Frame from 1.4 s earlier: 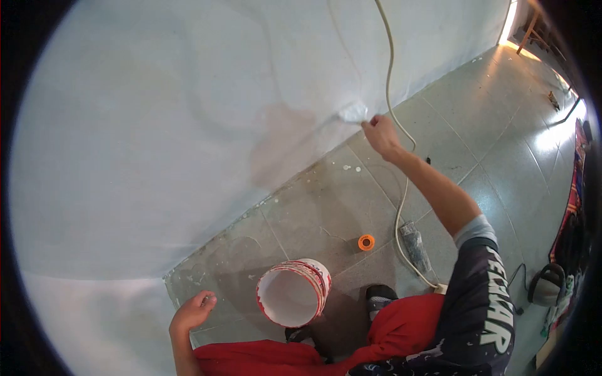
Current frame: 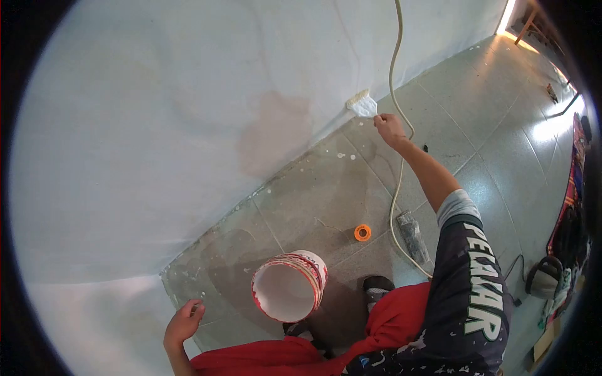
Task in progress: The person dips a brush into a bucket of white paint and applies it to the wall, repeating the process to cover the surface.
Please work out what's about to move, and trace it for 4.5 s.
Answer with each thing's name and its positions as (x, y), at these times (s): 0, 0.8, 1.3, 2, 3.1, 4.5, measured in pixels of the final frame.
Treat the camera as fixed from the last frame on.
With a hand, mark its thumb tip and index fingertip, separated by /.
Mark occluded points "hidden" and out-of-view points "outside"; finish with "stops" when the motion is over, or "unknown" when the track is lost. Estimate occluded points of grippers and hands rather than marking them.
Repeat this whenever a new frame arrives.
white paint brush: (364, 106) (373, 111) (377, 108) (369, 108) (371, 91) (378, 105)
right hand: (376, 111)/(378, 121) (377, 116)/(382, 122) (385, 115)/(384, 126) (377, 96)/(376, 98) (382, 58)/(382, 77) (392, 113)/(395, 120)

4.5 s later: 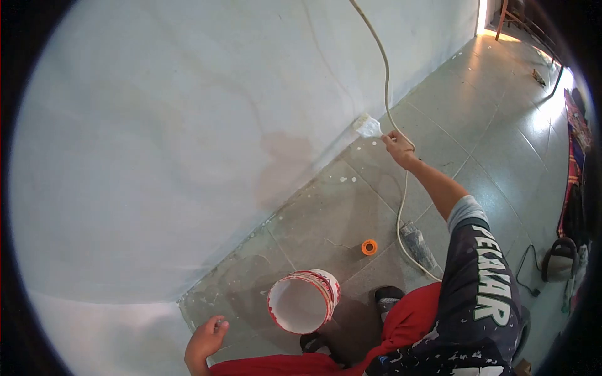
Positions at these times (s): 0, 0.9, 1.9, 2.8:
white paint brush: (370, 128) (328, 187) (294, 299) (290, 305)
left hand: (227, 323)/(221, 317) (238, 310)/(233, 299) (226, 343)/(222, 330) (235, 288)/(230, 287)
right hand: (383, 134)/(387, 140) (350, 182)/(354, 188) (305, 300)/(297, 300) (304, 303)/(300, 295)

